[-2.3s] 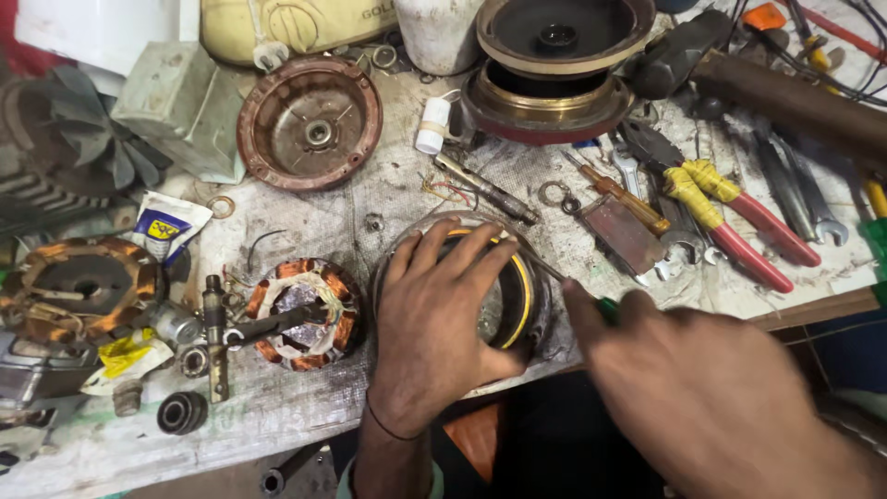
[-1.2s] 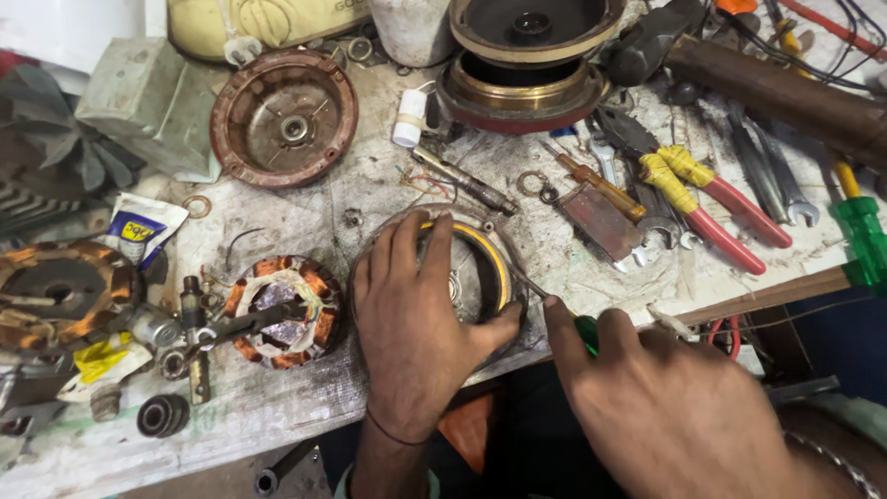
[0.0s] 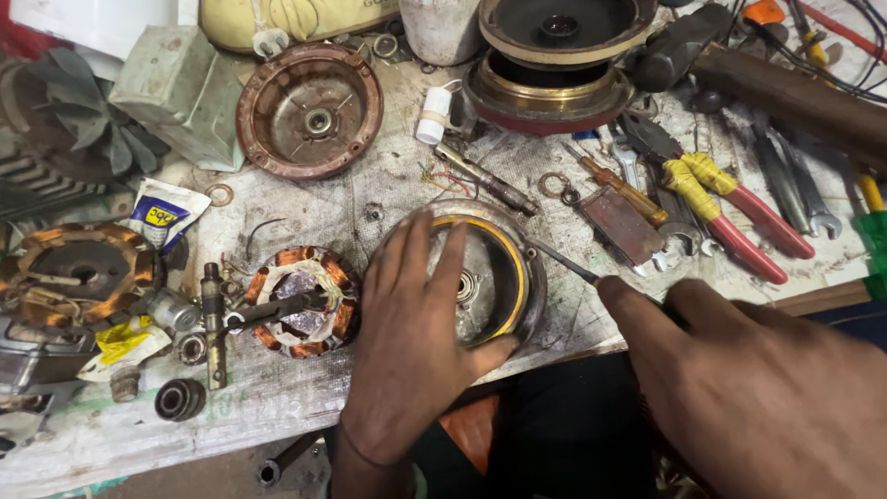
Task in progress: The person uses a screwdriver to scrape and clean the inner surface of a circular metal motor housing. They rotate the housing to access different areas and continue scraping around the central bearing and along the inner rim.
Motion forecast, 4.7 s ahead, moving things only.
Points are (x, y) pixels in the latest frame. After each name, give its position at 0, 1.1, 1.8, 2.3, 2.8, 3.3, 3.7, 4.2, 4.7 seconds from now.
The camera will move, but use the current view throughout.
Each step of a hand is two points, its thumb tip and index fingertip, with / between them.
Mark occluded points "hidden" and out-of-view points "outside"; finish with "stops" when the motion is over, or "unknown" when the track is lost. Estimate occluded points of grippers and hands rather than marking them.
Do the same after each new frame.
green-handled screwdriver: (593, 280) (607, 317) (593, 319) (597, 313) (601, 319) (577, 294) (567, 339) (567, 370) (576, 340)
left hand: (515, 348)/(451, 220) (520, 316)/(462, 214) (520, 314)/(460, 216) (521, 313)/(459, 213) (519, 320)/(468, 211) (517, 323)/(465, 214) (511, 330)/(467, 218) (501, 349)/(471, 224) (501, 347)/(473, 224)
right hand: (656, 365)/(623, 289) (636, 358)/(594, 297) (614, 360)/(579, 298) (623, 358)/(589, 296) (632, 370)/(591, 296) (660, 375)/(611, 301) (586, 403)/(588, 362) (562, 396)/(561, 349) (569, 361)/(590, 330)

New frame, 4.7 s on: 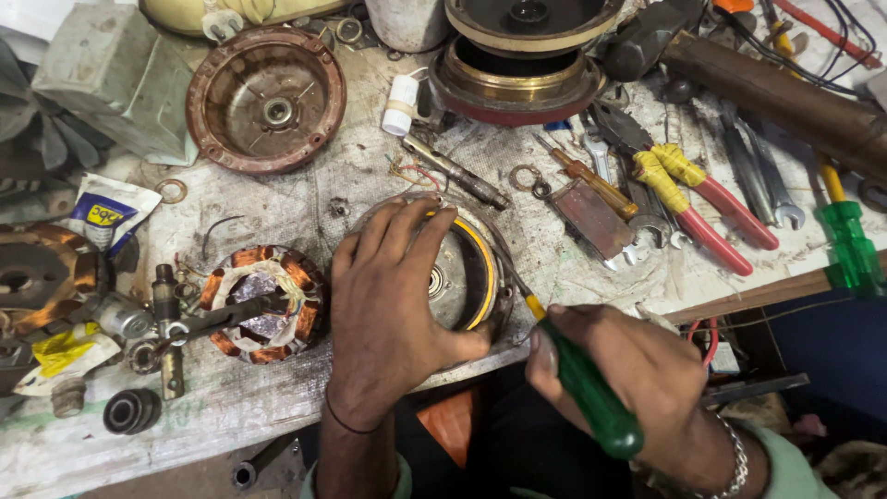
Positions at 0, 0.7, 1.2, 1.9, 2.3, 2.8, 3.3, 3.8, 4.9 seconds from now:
green-handled screwdriver: (552, 331) (560, 332) (569, 342) (551, 329) (565, 316) (563, 322) (583, 305) (565, 311) (567, 318)
left hand: (476, 340)/(444, 212) (481, 337)/(448, 212) (518, 308)/(436, 212) (510, 317)/(443, 210) (514, 321)/(446, 214) (508, 322)/(444, 214) (520, 321)/(446, 215) (507, 319)/(447, 210) (505, 325)/(448, 217)
right hand: (544, 354)/(566, 322) (543, 343)/(566, 316) (558, 339)/(564, 315) (534, 319)/(539, 300) (554, 311)/(556, 297) (552, 329)/(549, 306) (569, 303)/(564, 287) (550, 292)/(551, 282) (539, 300)/(532, 280)

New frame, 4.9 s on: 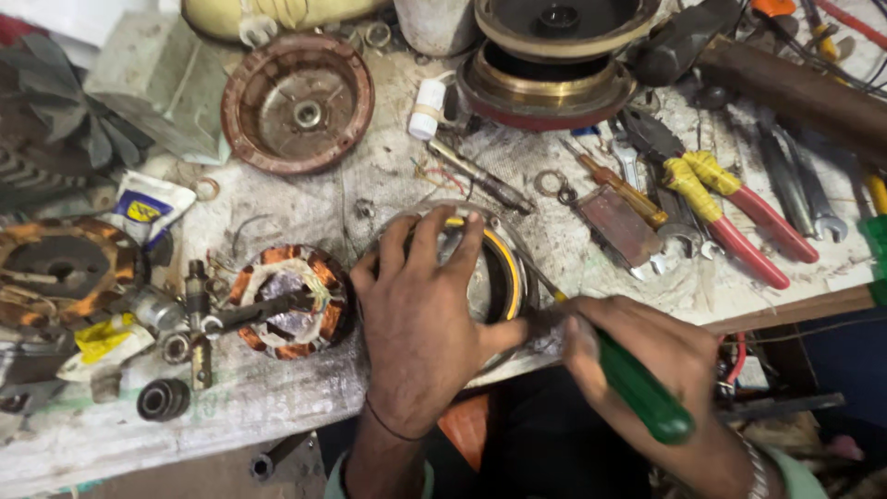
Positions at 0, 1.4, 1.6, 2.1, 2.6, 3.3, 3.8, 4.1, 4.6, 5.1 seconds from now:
green-handled screwdriver: (590, 331) (564, 391) (564, 384) (566, 387) (577, 367) (561, 384) (558, 385) (556, 384) (556, 383) (560, 376)
right hand: (562, 311)/(555, 291) (553, 407)/(548, 355) (551, 405)/(545, 348) (550, 384)/(550, 344) (556, 359)/(565, 326) (546, 394)/(543, 345) (545, 401)/(544, 348) (542, 400)/(541, 346) (537, 388)/(532, 339) (541, 379)/(538, 332)

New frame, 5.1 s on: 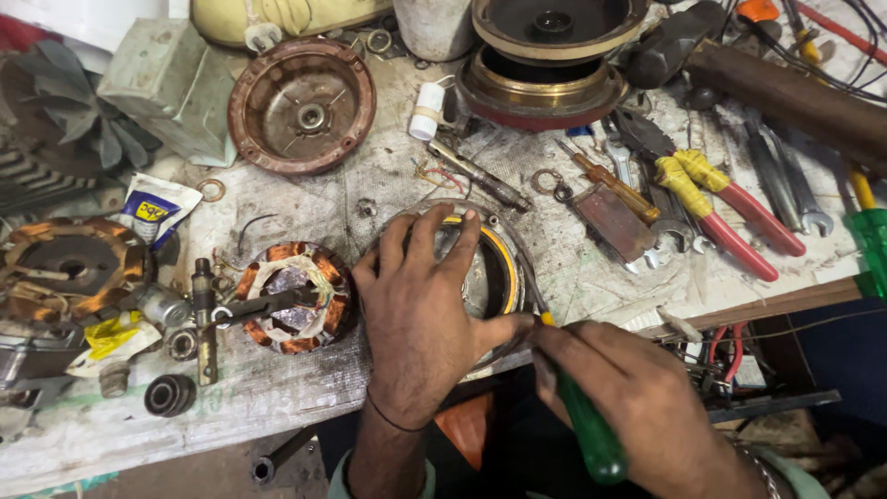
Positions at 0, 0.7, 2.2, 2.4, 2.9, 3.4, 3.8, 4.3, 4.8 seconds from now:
green-handled screwdriver: (559, 367) (610, 376) (579, 317) (599, 338) (602, 333) (600, 335) (595, 339) (579, 343) (581, 335)
left hand: (521, 331)/(470, 223) (538, 330)/(451, 209) (526, 319)/(467, 220) (531, 319)/(469, 225) (540, 335)/(457, 203) (513, 323)/(467, 215) stops
right hand: (540, 371)/(536, 325) (590, 390)/(597, 340) (556, 324)/(562, 306) (569, 322)/(567, 309) (590, 339)/(582, 308) (564, 334)/(556, 303) (574, 347)/(563, 305) (567, 361)/(557, 311) (570, 355)/(558, 306)

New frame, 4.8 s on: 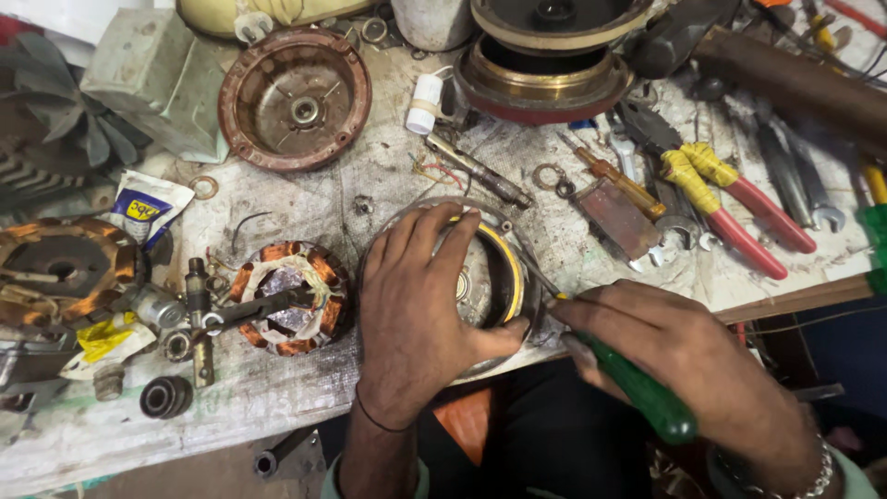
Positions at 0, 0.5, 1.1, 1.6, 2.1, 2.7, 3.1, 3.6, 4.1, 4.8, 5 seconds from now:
green-handled screwdriver: (585, 338) (598, 356) (600, 338) (596, 343) (578, 356) (581, 367) (617, 332) (652, 350) (619, 323) (609, 327) (595, 331)
left hand: (516, 328)/(466, 218) (516, 329)/(465, 219) (509, 328)/(467, 215) (507, 332)/(467, 217) (515, 329)/(464, 215) (514, 330)/(462, 216) (518, 325)/(466, 213) (514, 350)/(485, 223) (516, 330)/(466, 224) (504, 341)/(476, 233) (503, 341)/(475, 231)
right hand: (573, 358)/(561, 308) (591, 370)/(568, 325) (565, 307)/(572, 293) (563, 335)/(567, 310) (577, 391)/(559, 340) (569, 384)/(550, 328) (587, 353)/(598, 303) (622, 354)/(634, 319) (601, 331)/(607, 306) (577, 302)/(590, 299) (565, 304)/(575, 296)

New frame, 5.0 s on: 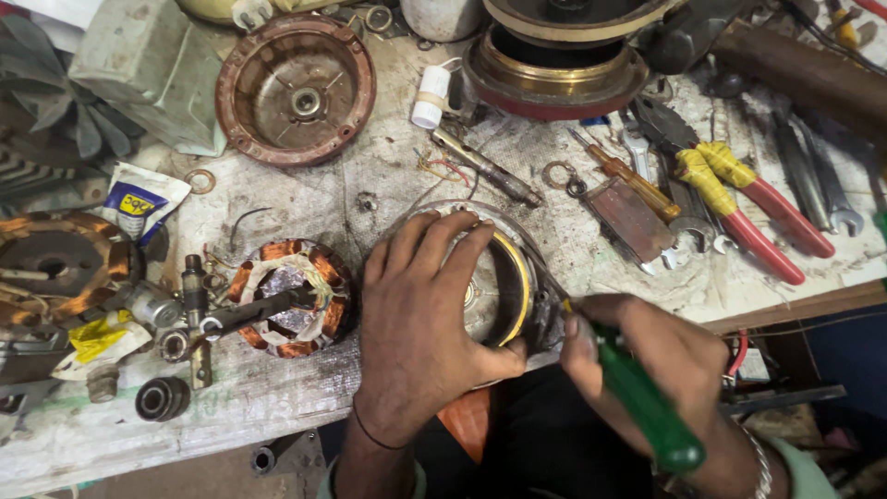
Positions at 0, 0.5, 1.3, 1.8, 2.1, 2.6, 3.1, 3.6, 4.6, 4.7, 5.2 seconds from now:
green-handled screwdriver: (604, 337) (607, 325) (603, 317) (621, 312) (589, 230) (533, 169) (551, 179) (553, 179) (575, 189) (581, 205) (546, 170)
left hand: (508, 345)/(482, 232) (506, 367)/(498, 241) (513, 356)/(499, 240) (513, 357)/(499, 240) (513, 355)/(497, 244) (513, 349)/(496, 233) (518, 348)/(478, 220) (518, 351)/(481, 221) (496, 366)/(448, 193) (490, 367)/(448, 195) (516, 341)/(439, 188)
right hand: (574, 309)/(584, 300) (579, 317)/(595, 303) (574, 315)/(586, 298) (569, 310)/(585, 289) (561, 252)/(577, 252) (511, 221)/(531, 200) (521, 227)/(541, 216) (518, 220)/(547, 216) (523, 230)/(532, 214) (540, 246)/(551, 227) (527, 220)/(550, 214)

